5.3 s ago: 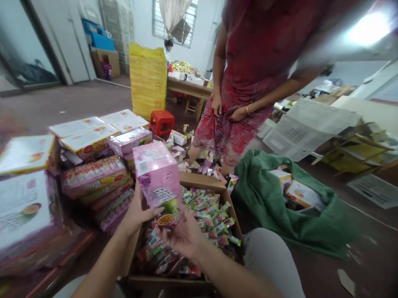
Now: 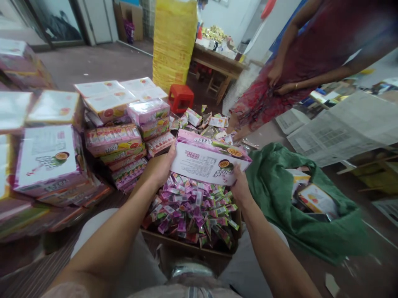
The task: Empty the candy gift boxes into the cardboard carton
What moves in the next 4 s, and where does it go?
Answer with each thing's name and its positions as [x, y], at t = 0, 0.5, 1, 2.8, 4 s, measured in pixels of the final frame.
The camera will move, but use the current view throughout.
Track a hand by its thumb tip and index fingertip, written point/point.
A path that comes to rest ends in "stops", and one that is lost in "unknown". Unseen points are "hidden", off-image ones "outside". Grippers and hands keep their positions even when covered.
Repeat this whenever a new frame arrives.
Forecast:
purple passion fruit candy box: [210, 158] [187, 149] [151, 141] hidden hidden
pink and yellow grapefruit candy box: [113, 138] [113, 138] [113, 138] [106, 135] [179, 181]
right hand: [234, 164]/[229, 159] [231, 146]/[220, 144] [154, 212]/[157, 196] [139, 130]/[139, 136] [207, 169]/[190, 172]

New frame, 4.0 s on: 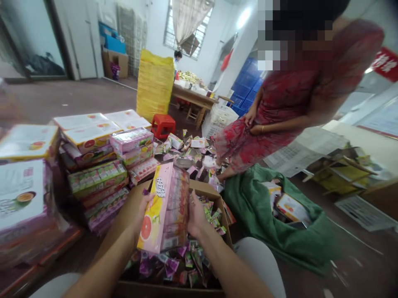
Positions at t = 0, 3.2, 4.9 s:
pink and yellow grapefruit candy box: [164, 208] [165, 194] [149, 191]
left hand: [155, 197]/[166, 198] [159, 202]/[148, 178] [137, 192]/[139, 192]
right hand: [191, 192]/[175, 197] [178, 188]/[171, 193] unknown

